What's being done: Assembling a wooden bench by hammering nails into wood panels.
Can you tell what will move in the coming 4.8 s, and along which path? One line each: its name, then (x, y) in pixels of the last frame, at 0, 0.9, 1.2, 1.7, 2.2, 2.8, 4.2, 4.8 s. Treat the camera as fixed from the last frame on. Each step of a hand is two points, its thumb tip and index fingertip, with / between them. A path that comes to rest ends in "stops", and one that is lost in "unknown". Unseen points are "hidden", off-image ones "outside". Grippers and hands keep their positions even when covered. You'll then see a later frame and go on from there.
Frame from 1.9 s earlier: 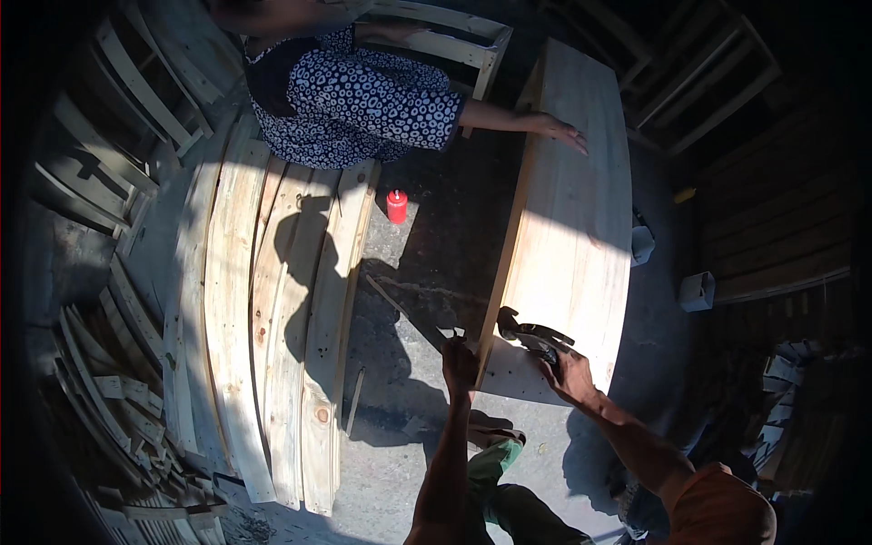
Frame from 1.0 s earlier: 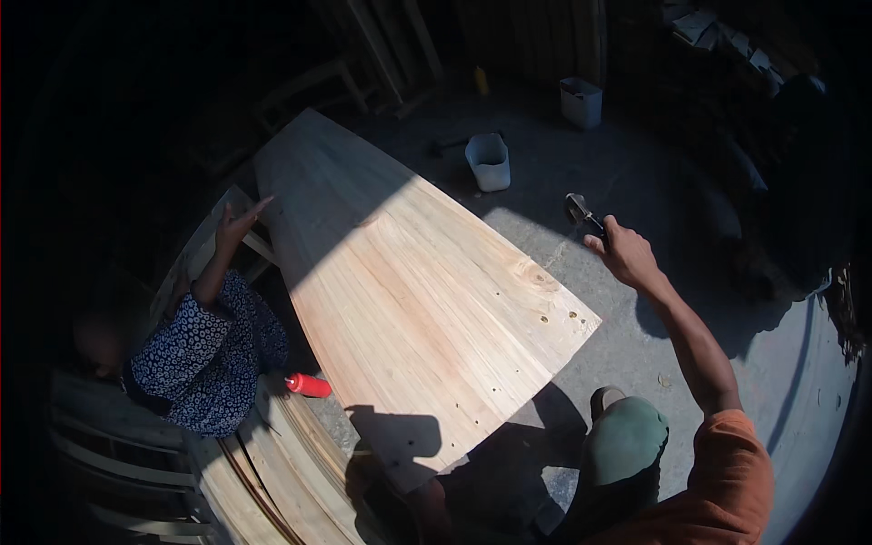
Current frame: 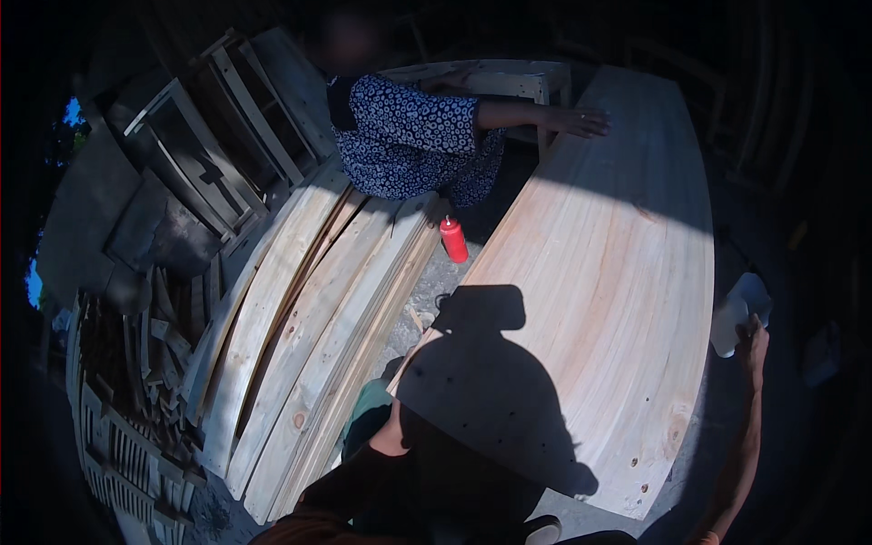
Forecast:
claw hammer with black handle: hidden hidden hidden hidden hidden (554, 535) hidden (495, 483)
white plastic tub of nails: (741, 313) (491, 169) (544, 228) (487, 99) (536, 147) stops
small crumpled pink rag: hidden hidden hidden (493, 355) hidden hidden hidden (476, 367)
left hand: (486, 386)/(481, 364) (494, 406)/(504, 399) (489, 421)/(504, 415) (483, 374)/(498, 370) (456, 363)/(473, 347) (456, 360)/(478, 353) (440, 369)/(446, 361) (465, 377)/(483, 366)
right hand: (744, 327)/(751, 317) (486, 184)/(493, 176) (528, 243)/(536, 237) (473, 130)/(490, 107) (459, 475)/(472, 485) (438, 405)/(451, 424) (663, 449)/(672, 441) (462, 446)/(460, 457)

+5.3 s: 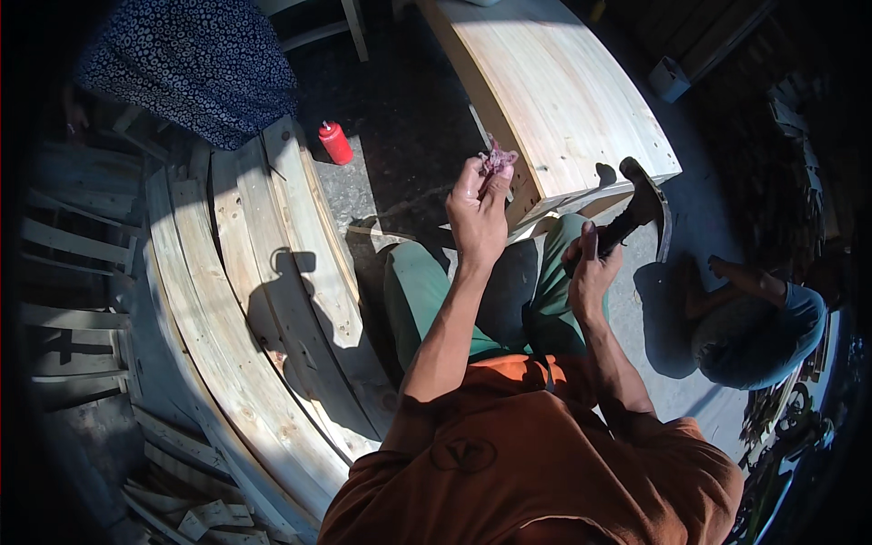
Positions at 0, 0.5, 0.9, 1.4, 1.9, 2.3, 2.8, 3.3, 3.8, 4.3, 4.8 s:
claw hammer with black handle: (635, 215) (627, 217) (637, 211) (618, 149) (611, 148) (622, 139) (659, 123) (627, 137) (603, 146) (674, 90) (784, 110)
small crumpled pink rag: (497, 159) (534, 143) (529, 134) (527, 130) (527, 128) (541, 123) (546, 122) (540, 123) (531, 122) (507, 161) (488, 191)
small steel nail: hidden (551, 155) (550, 157) (546, 154) (547, 157) (556, 158) (562, 159) (555, 161) (544, 167) stops
left hand: (507, 168)/(503, 160) (553, 166)/(547, 148) (548, 163)/(539, 142) (544, 164)/(538, 140) (535, 164)/(540, 138) (554, 165)/(554, 136) (555, 168)/(547, 129) (552, 170)/(549, 137) (538, 169)/(542, 130) (523, 224)/(501, 178) (531, 224)/(506, 184)
right hand: (588, 225)/(584, 239) (583, 244)/(583, 250) (611, 241)/(613, 231) (631, 200)/(637, 190) (628, 197)/(634, 188) (636, 189)/(642, 182) (660, 179)/(666, 171) (639, 190)/(648, 191) (625, 190)/(637, 187) (707, 150)/(701, 141) (771, 127)/(747, 115)

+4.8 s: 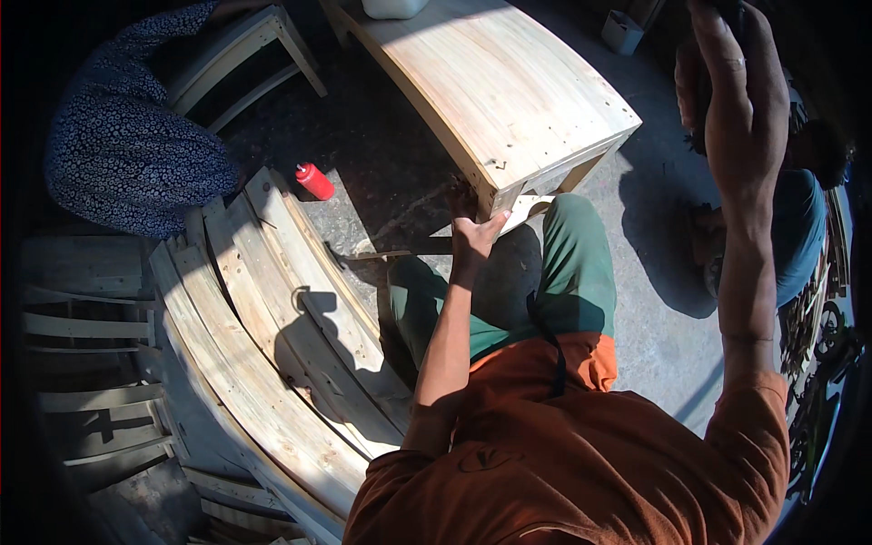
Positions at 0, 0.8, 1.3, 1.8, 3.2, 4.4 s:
claw hammer with black handle: (722, 27) (592, 87) (587, 107) (546, 167) (745, 207) outside
small crumpled pink rag: (462, 191) hidden hidden hidden (535, 96) hidden
left hand: (510, 213)/(477, 180) (507, 216)/(474, 179) (507, 220)/(475, 186) (493, 224)/(478, 216) (591, 120)/(550, 95) (417, 46)/(406, 49)
right hand: (701, 49)/(677, 45) (600, 133)/(619, 127) (601, 154)/(608, 133) (574, 199)/(580, 181) (755, 221)/(759, 226) outside

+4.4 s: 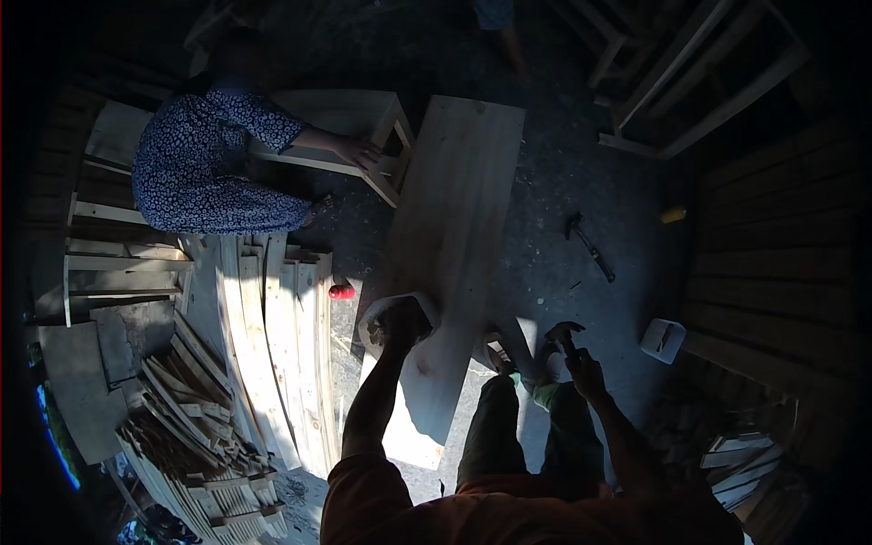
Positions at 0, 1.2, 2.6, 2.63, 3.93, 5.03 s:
claw hammer with black handle: (567, 342) (515, 160) (471, 92) (473, 92) (471, 61) (430, 68)
small steel nail: hidden (441, 270) (468, 95) (468, 94) hidden (435, 82)
left hand: (416, 320)/(409, 315) (450, 287)/(449, 289) (481, 101)/(472, 103) (479, 102)/(470, 104) (428, 115)/(419, 116) (423, 108)/(406, 105)
right hand: (564, 363)/(570, 357) (525, 188)/(526, 181) (479, 99)/(479, 93) (478, 99)/(478, 94) (473, 71)/(475, 69) (443, 67)/(438, 65)

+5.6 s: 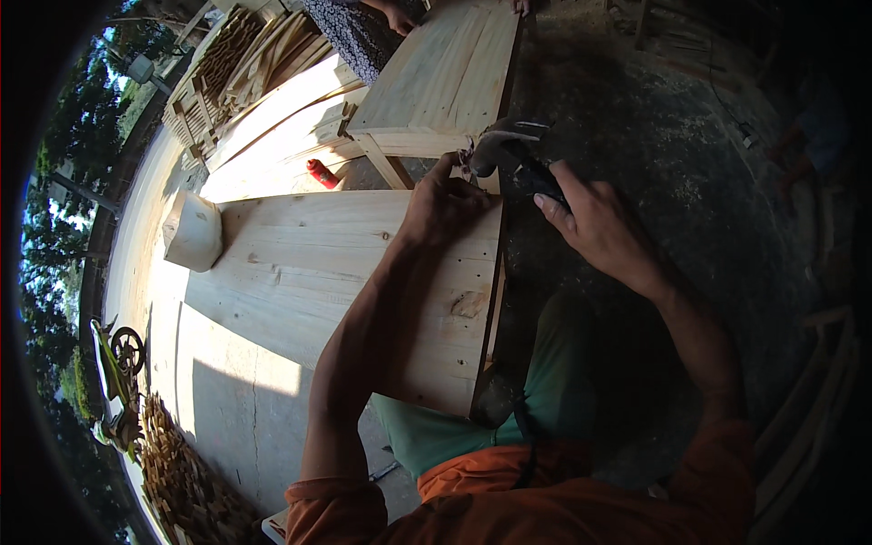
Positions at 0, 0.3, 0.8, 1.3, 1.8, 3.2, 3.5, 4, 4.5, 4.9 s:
claw hammer with black handle: (525, 163) (513, 169) (512, 170) (522, 150) (522, 118) (520, 190) (546, 136) (530, 200) (528, 158) (527, 200)
small crumpled pink rag: (466, 158) (465, 156) (469, 163) (467, 157) (427, 156) (436, 156) (434, 155) (439, 151) (442, 146) (439, 156)
small steel nail: (490, 199) (488, 199) (482, 202) (478, 202) (465, 206) hidden hidden hidden hidden hidden
left hand: (480, 198)/(473, 167) (485, 199)/(475, 163) (493, 203)/(478, 167) (489, 200)/(478, 164) (448, 191)/(425, 161) (456, 187)/(433, 157) (453, 186)/(435, 159) (451, 179)/(436, 153) (450, 177)/(437, 151) (451, 186)/(437, 159)
right hand: (544, 197)/(557, 186) (537, 197)/(549, 183) (535, 199)/(547, 187) (537, 188)/(552, 178) (529, 161)/(550, 143) (532, 239)/(550, 230) (535, 185)/(561, 186) (541, 228)/(563, 216) (534, 196)/(558, 186) (535, 229)/(554, 221)

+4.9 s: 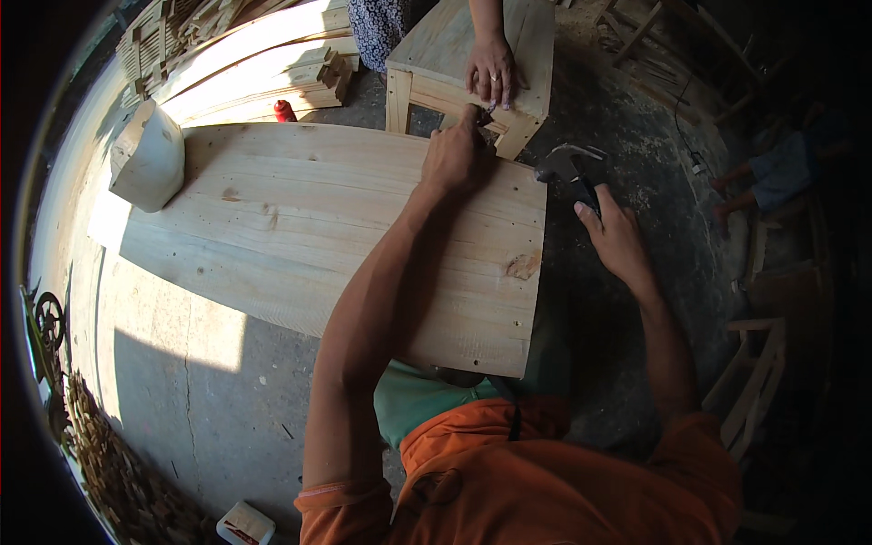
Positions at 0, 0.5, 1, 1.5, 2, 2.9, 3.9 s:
claw hammer with black handle: (576, 178) (661, 206) (611, 242) (574, 218) (605, 181) (451, 278) (514, 375)
small crumpled pink rag: (484, 116) (415, 186) (321, 301) (432, 250) (426, 252) hidden hidden
left hand: (489, 147)/(479, 118) (562, 323)/(563, 288) (348, 333)/(318, 295) (447, 278)/(428, 232) (450, 282)/(428, 236) (150, 154)/(153, 156) (129, 153)/(124, 149)
right hand: (582, 205)/(594, 202) (657, 222)/(648, 237) (608, 252)/(619, 249) (565, 228)/(577, 232) (589, 185)/(601, 195) (444, 301)/(452, 324) (492, 384)/(495, 399)

